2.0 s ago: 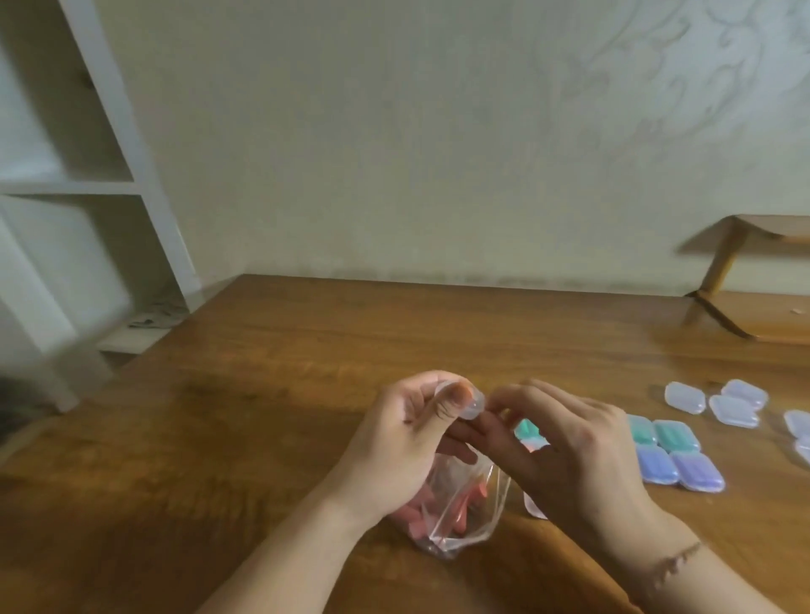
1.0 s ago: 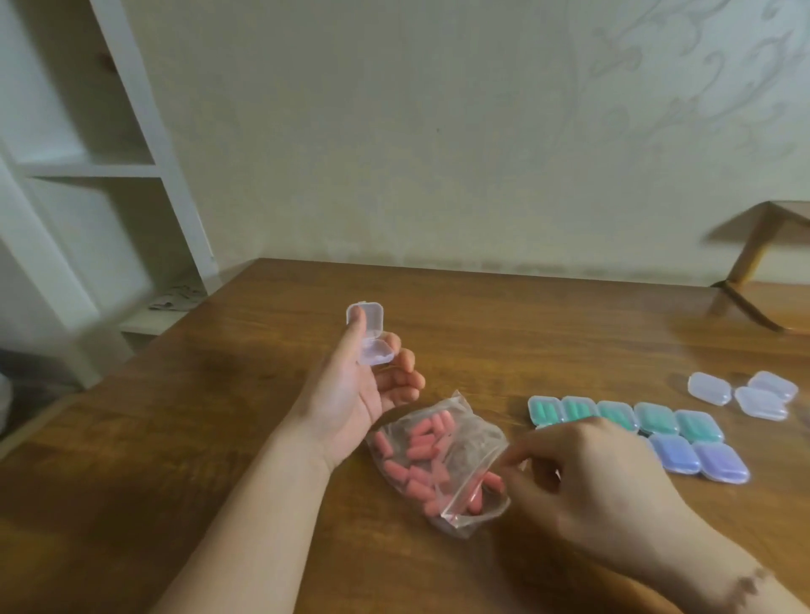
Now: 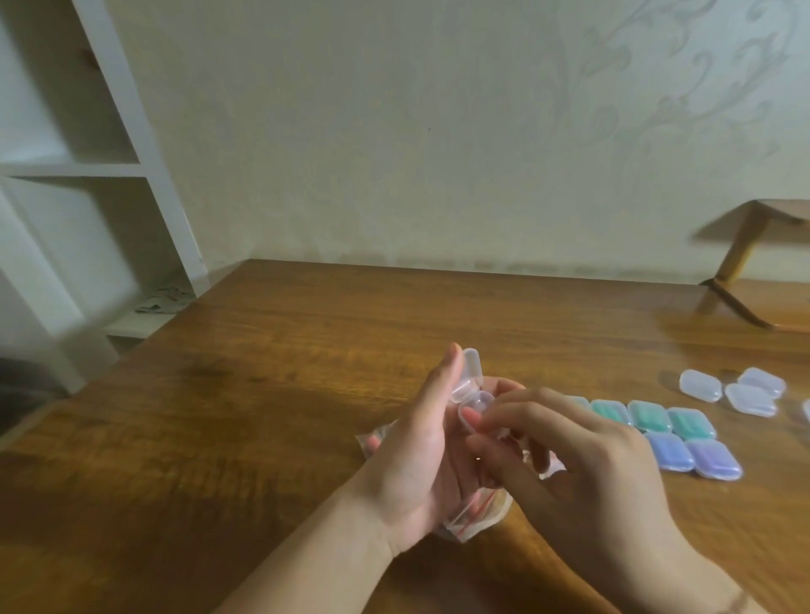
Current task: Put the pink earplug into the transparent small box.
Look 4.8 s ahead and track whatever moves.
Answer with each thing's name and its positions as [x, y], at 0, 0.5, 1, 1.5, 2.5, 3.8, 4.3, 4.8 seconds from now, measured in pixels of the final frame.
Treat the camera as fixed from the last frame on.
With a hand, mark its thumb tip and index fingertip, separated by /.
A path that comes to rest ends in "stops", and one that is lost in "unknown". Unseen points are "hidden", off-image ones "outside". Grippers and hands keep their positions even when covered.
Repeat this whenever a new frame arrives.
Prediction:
small transparent box: [472, 395] [413, 362] [420, 370] [423, 371] [482, 411] [540, 413] [620, 489] [615, 487]
clear zip bag of pink earplugs: [458, 504] [458, 504] [458, 504] [462, 485] [481, 491] stops
pink foam earplug: [471, 417] [415, 381] [422, 386] [424, 388] [476, 431] [530, 417] [611, 490] [604, 487]
pink foam earplug: hidden hidden hidden hidden [496, 419] [544, 413] [568, 439] [590, 464]
left hand: [464, 343]/[540, 401] [387, 315]/[462, 352] [398, 318]/[465, 355] [402, 320]/[469, 360] [466, 348]/[547, 392] [562, 435]/[534, 377] [609, 478]/[597, 479] [686, 496]/[664, 476]
right hand: [473, 433]/[473, 426] [518, 455]/[522, 470] [475, 482]/[476, 468] [463, 486]/[459, 463] [531, 397]/[519, 394] [555, 410]/[550, 397] [618, 488]/[628, 475] [669, 450]/[664, 446]

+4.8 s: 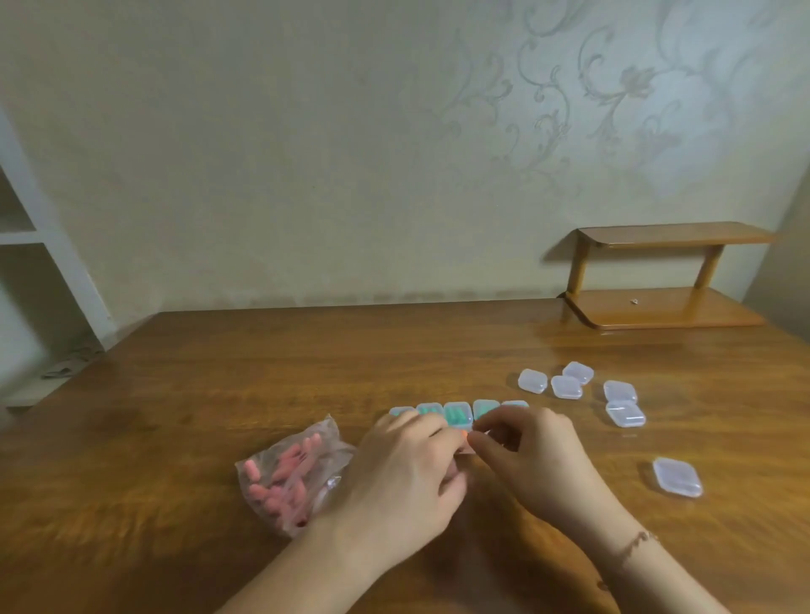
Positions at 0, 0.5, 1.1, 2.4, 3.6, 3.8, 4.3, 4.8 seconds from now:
small transparent box: [677, 477] [677, 477] [596, 418] [306, 392] [274, 381] [276, 385] [288, 389] [321, 402]
clear zip bag of pink earplugs: [294, 477] [294, 477] [294, 477] [294, 477] [277, 478] stops
pink foam earplug: [425, 456] [448, 474] stops
pink foam earplug: hidden hidden hidden hidden hidden hidden [329, 469] [305, 401]
left hand: [470, 464]/[466, 454] [675, 487]/[665, 426] [595, 392]/[626, 415] [282, 390]/[319, 389] [259, 385]/[282, 383] [267, 389]/[285, 387] [261, 384]/[297, 388] [282, 387]/[324, 394]
right hand: [469, 432]/[469, 430] [698, 501]/[677, 433] [612, 441]/[619, 411] [306, 393]/[309, 388] [301, 457]/[303, 463] [296, 463]/[314, 455] [310, 460]/[345, 459] [294, 395]/[318, 414]

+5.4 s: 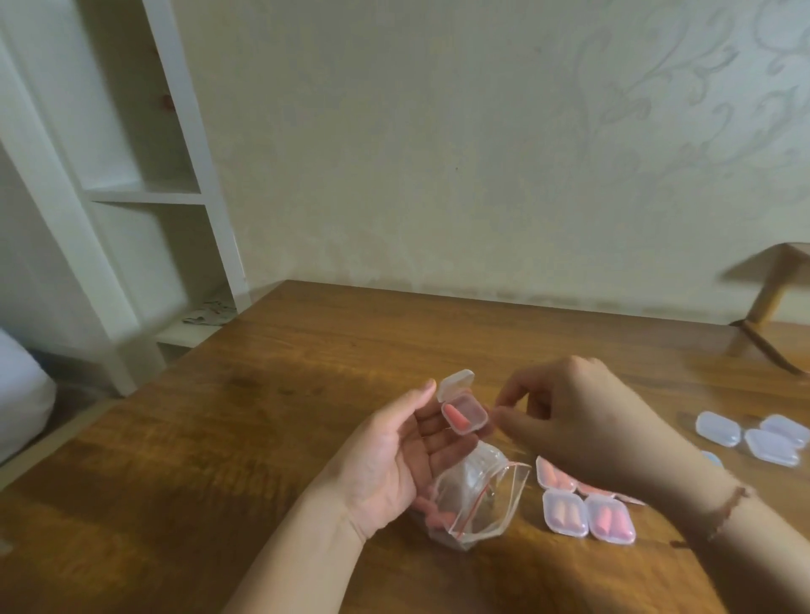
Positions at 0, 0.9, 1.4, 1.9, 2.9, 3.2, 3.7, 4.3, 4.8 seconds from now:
small transparent box: [461, 404] [430, 394] [457, 409] [457, 413] [533, 433] [658, 471] [658, 527] stops
clear zip bag of pink earplugs: [471, 500] [451, 501] [483, 516] stops
pink foam earplug: [457, 417] [427, 407] [452, 422] [451, 426] [524, 435] [648, 471] [651, 527] [648, 529] [645, 530]
pink foam earplug: hidden [480, 503] [478, 400] [464, 419] [539, 431] [667, 473] [667, 528] stops
left hand: [438, 386]/[472, 394] [413, 380]/[445, 392] [438, 393]/[470, 395] [439, 390]/[473, 395] [529, 451]/[554, 394] [674, 497]/[687, 434] [679, 565]/[682, 528] [771, 528]/[770, 464] outside
right hand: [483, 409]/[501, 425] [476, 500]/[486, 497] [472, 418]/[480, 409] [467, 429]/[459, 423] [548, 435]/[583, 418] [681, 472]/[686, 448] [681, 534]/[683, 527] [746, 495]/[746, 476] outside

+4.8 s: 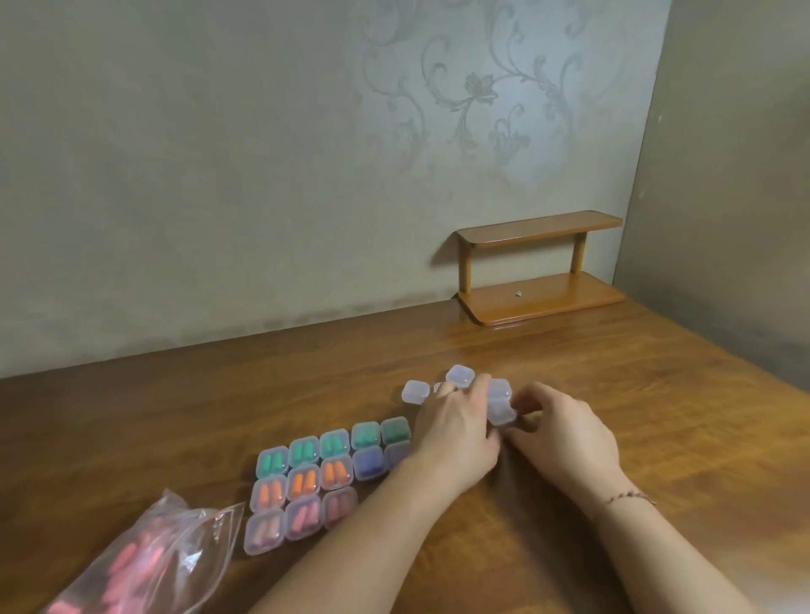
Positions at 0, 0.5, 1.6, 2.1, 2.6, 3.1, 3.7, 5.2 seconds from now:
small transparent box: [501, 413] [469, 398] [107, 445] [112, 446] [130, 467] [102, 455] [116, 481] [133, 474]
clear zip bag of pink earplugs: [152, 566] [152, 566] [152, 566] [152, 566] [152, 566] [152, 566] [84, 613] outside
left hand: [494, 419]/[490, 372] [460, 411]/[454, 369] [63, 470]/[124, 432] [79, 473]/[140, 426] [97, 483]/[162, 420] [83, 458]/[122, 433] [89, 461]/[127, 453] [112, 451]/[143, 439]
right hand: [508, 423]/[513, 404] [462, 416]/[479, 386] [127, 441]/[143, 440] [121, 438]/[137, 439] [115, 439]/[107, 428] [154, 430]/[172, 437] [119, 613]/[163, 603] [203, 477]/[196, 502]

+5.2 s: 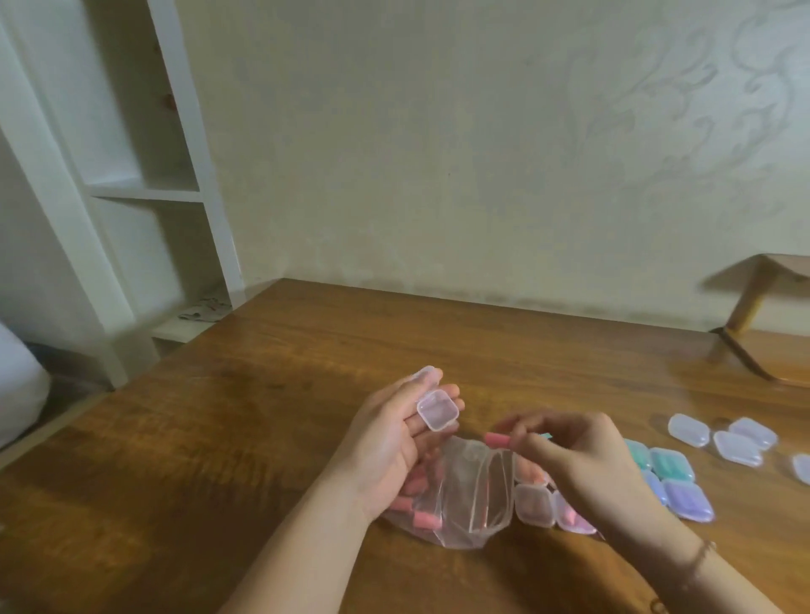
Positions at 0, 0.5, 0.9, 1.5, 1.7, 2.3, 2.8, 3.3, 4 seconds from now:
small transparent box: [434, 401] [447, 407] [457, 420] [464, 418] [462, 418] [430, 413] stops
clear zip bag of pink earplugs: [453, 494] [453, 494] [453, 494] [453, 494] [453, 494] [434, 508] [432, 501] [436, 499] [447, 503]
pink foam earplug: [497, 441] [491, 432] [504, 418] [461, 435] [457, 433] [428, 427] stops
left hand: [438, 377]/[444, 374] [478, 435]/[478, 401] [463, 393]/[473, 392] [448, 380]/[481, 394] [445, 379]/[476, 392] [434, 416]/[436, 388] [433, 412]/[442, 392] [436, 402]/[445, 397] [437, 399]/[447, 398]
right hand: [508, 433]/[507, 455] [504, 424]/[500, 431] [497, 424]/[502, 420] [455, 450]/[463, 438] [455, 445]/[459, 429] [439, 520]/[467, 525] [409, 546]/[444, 540] [427, 513]/[449, 533] [480, 468]/[492, 483]

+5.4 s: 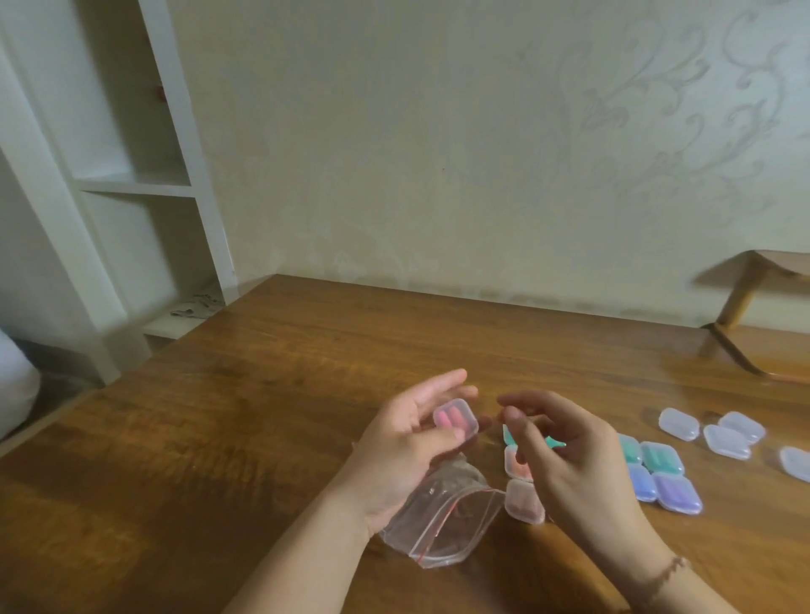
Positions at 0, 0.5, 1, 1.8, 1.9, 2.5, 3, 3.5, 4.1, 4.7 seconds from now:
small transparent box: [456, 422] [488, 414] [665, 470] [659, 522] stops
small transparent box: [796, 463] [796, 463] [796, 463] [796, 463] [796, 463] [801, 462] [720, 436] [474, 366] [467, 388] [409, 382]
pink foam earplug: [445, 422] [482, 417] [676, 474] hidden hidden hidden [724, 532] hidden hidden hidden
pink foam earplug: [458, 419] [498, 411] [693, 475] hidden hidden hidden [743, 536] hidden hidden hidden
left hand: [468, 429]/[470, 372] [498, 432]/[502, 382] [674, 484]/[687, 446] [681, 525]/[683, 505] [718, 508]/[724, 487] outside [769, 423]/[771, 425] [466, 365]/[484, 345] [459, 376]/[473, 352] [412, 360]/[426, 368]
right hand: [505, 411]/[497, 410] [496, 412]/[489, 411] [674, 493]/[671, 445] [684, 522]/[670, 470] [723, 500]/[712, 458] outside [788, 462]/[804, 453] [496, 367]/[494, 366] [473, 350]/[475, 346] [472, 491]/[478, 498]

